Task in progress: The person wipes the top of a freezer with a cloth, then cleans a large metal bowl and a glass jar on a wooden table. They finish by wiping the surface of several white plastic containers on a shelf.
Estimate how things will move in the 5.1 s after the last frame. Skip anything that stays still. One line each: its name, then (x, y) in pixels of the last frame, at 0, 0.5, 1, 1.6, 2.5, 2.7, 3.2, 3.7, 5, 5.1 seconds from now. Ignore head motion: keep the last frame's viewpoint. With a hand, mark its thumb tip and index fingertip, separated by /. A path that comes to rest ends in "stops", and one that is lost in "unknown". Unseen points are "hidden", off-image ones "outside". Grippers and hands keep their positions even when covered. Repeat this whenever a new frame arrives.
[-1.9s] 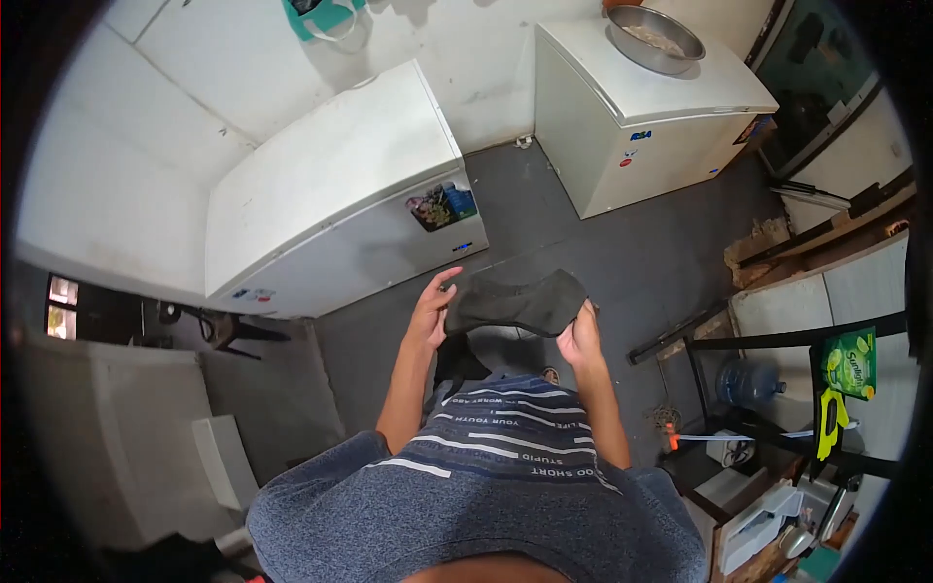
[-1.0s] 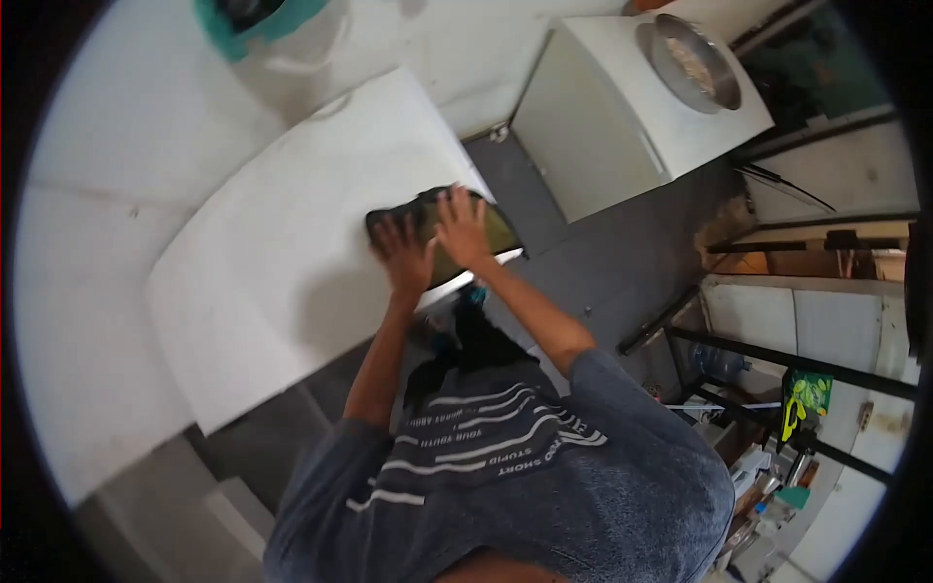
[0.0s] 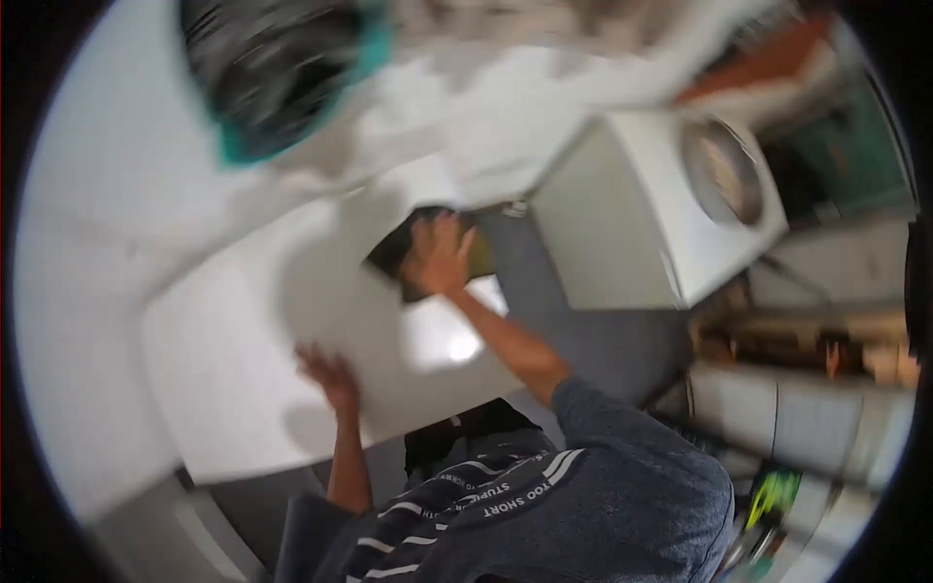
olive green and dark grey cloth: (429, 252) (453, 304) (358, 267) (382, 285) (300, 346) (300, 346) (299, 344) (330, 342) (529, 357) (560, 371)
right hand: (407, 262)/(422, 223) (451, 311)/(441, 278) (358, 291)/(345, 258) (381, 290)/(372, 258) (302, 365)/(286, 338) (304, 365)/(287, 337) (300, 358)/(286, 330) (331, 354)/(315, 326) (537, 357)/(527, 348) (567, 368)/(554, 360)

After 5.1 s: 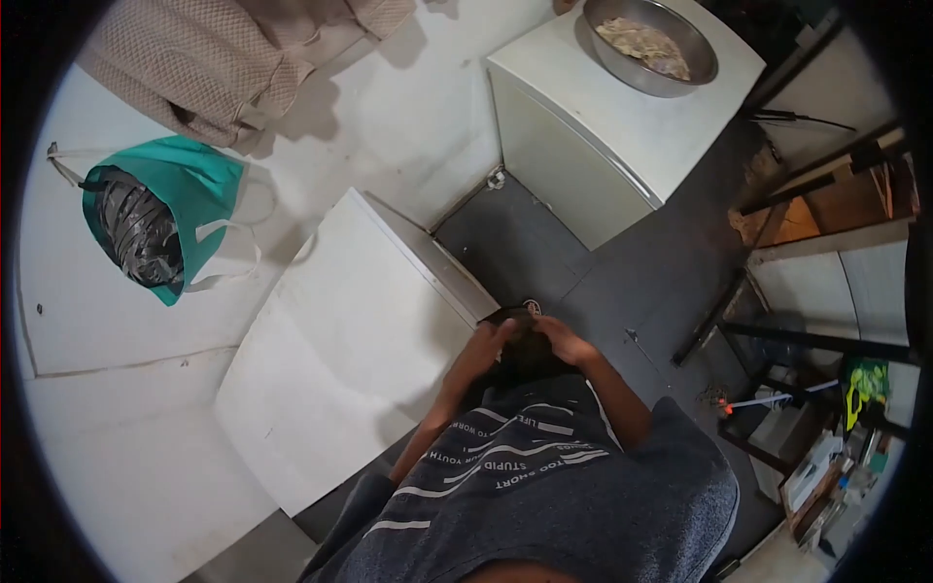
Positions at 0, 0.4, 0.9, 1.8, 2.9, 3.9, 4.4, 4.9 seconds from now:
olive green and dark grey cloth: (518, 334) (589, 296) (709, 171) (549, 57) (759, 327) (808, 468) (797, 538) (853, 459)
left hand: (512, 327)/(502, 331) (580, 311)/(568, 290) (690, 203)/(690, 185) (531, 134)/(526, 132) (902, 339)/(910, 328) (815, 466)/(816, 473) (790, 551)/(794, 550) (868, 461)/(869, 457)
right hand: (531, 327)/(519, 322) (607, 285)/(601, 274) (710, 166)/(716, 163) (518, 55)/(529, 40) (772, 333)/(763, 322) (804, 464)/(802, 472) (790, 525)/(788, 529) (861, 451)/(867, 451)

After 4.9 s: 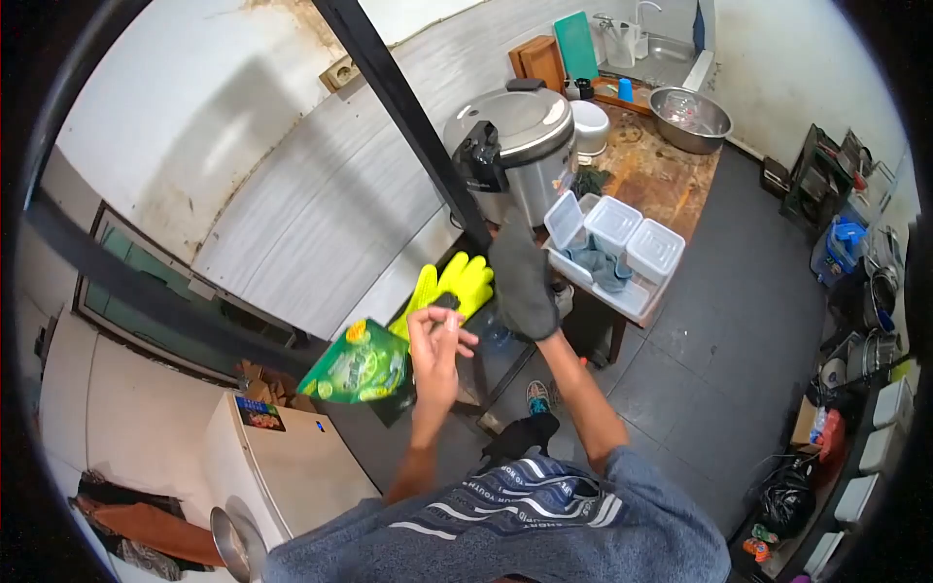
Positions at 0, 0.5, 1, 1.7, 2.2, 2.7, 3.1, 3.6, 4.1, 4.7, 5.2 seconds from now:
olive green and dark grey cloth: (522, 278) (474, 226) (479, 240) (381, 84) outside outside (438, 147) (800, 322) (813, 343) (779, 197) (700, 152)
left hand: (462, 327)/(457, 315) (443, 285)/(443, 281) (445, 269)/(442, 269) (436, 259)/(433, 256) (446, 274)/(447, 278) (473, 290)/(479, 294) (556, 289)/(559, 291) (728, 348)/(717, 347) (783, 338)/(767, 334) (701, 146)/(698, 160) (671, 135)/(666, 142)
right hand: (500, 264)/(495, 238) (452, 194)/(447, 184) (470, 226)/(467, 216) (377, 66)/(371, 60) outside outside (434, 152)/(430, 142) (797, 324)/(795, 299) (811, 336)/(813, 317) (768, 191)/(767, 179) (696, 139)/(691, 139)

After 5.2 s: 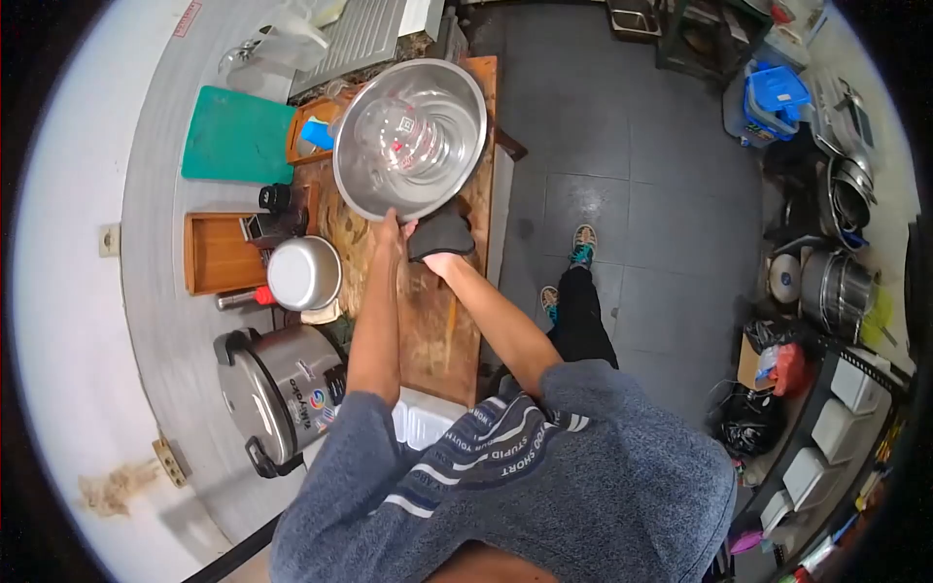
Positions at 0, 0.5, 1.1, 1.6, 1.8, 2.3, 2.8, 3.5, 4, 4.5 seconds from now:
olive green and dark grey cloth: (440, 235) (500, 144) (484, 103) (407, 74) (447, 64) (452, 80) (511, 156) (409, 121) (401, 64) (391, 98)
large steel bowl with glass jar: (410, 141) (409, 144) (410, 151) (416, 152) (418, 151) (418, 154) (425, 185) (425, 201) (394, 203) (394, 203)
left hand: (392, 205)/(398, 209) (395, 219)/(388, 219) (393, 226)/(385, 229) (397, 223)/(378, 232) (394, 222)/(380, 234) (416, 226)/(407, 239) (400, 261)/(393, 265) (394, 274)/(378, 271) (381, 226)/(348, 234) (348, 146)/(340, 130)
right hand: (420, 218)/(416, 216) (485, 130)/(468, 132) (483, 92)/(472, 93) (419, 75)/(415, 74) (451, 73)/(439, 65) (457, 81)/(450, 68) (507, 149)/(496, 144) (414, 116)/(403, 112) (386, 49)/(378, 56) (408, 65)/(404, 60)

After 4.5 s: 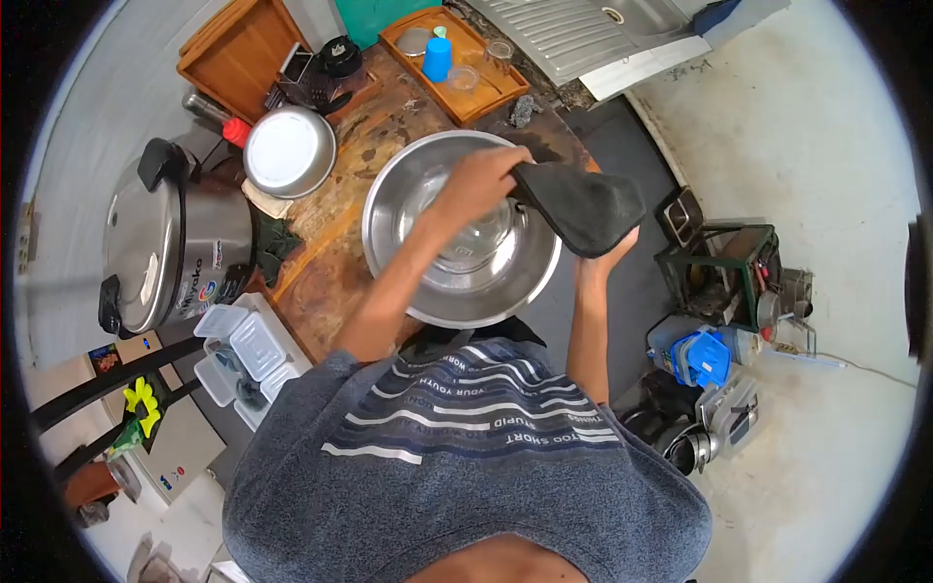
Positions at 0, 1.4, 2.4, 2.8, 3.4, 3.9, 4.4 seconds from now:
olive green and dark grey cloth: (583, 206) (461, 153) (411, 260) (396, 259) (430, 277) (490, 283) (511, 262)
left hand: (511, 182)/(523, 161) (430, 157)/(426, 143) (395, 265)/(371, 265) (372, 243)/(361, 255) (392, 256)/(365, 249) (384, 249)/(362, 231) (383, 252)/(361, 231)
right hand: (618, 204)/(617, 188) (506, 157)/(505, 140) (535, 177)/(537, 161) (546, 235)/(559, 216) (430, 306)/(441, 296) (470, 310)/(480, 305) (496, 286)/(508, 283)

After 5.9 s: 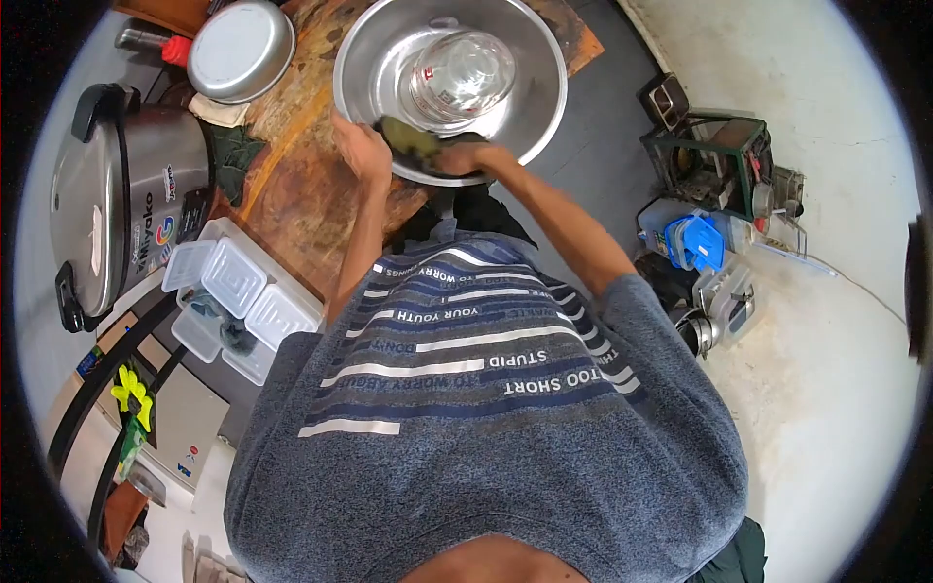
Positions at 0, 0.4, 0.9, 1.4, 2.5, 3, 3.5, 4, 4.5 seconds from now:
olive green and dark grey cloth: (423, 146) (414, 147) (387, 77) (490, 189) (616, 276) (684, 303) (657, 414) (633, 468) (640, 438)
large steel bowl with glass jar: (449, 85) (452, 85) (454, 82) (455, 81) (474, 64) stops
left hand: (361, 121)/(335, 107) (362, 120)/(340, 107) (360, 117)/(343, 107) (359, 120)/(347, 117) (483, 147)/(458, 148) (651, 282)/(650, 263) (580, 237)/(568, 229) (486, 266)/(477, 266) (524, 331)/(515, 324)
right hand: (439, 164)/(436, 159) (439, 180)/(433, 167) (355, 111)/(359, 100) (511, 189)/(493, 174) (626, 261)/(613, 250) (693, 308)/(693, 283) (654, 427)/(663, 415) (636, 470)/(637, 472) (636, 437)/(633, 437)

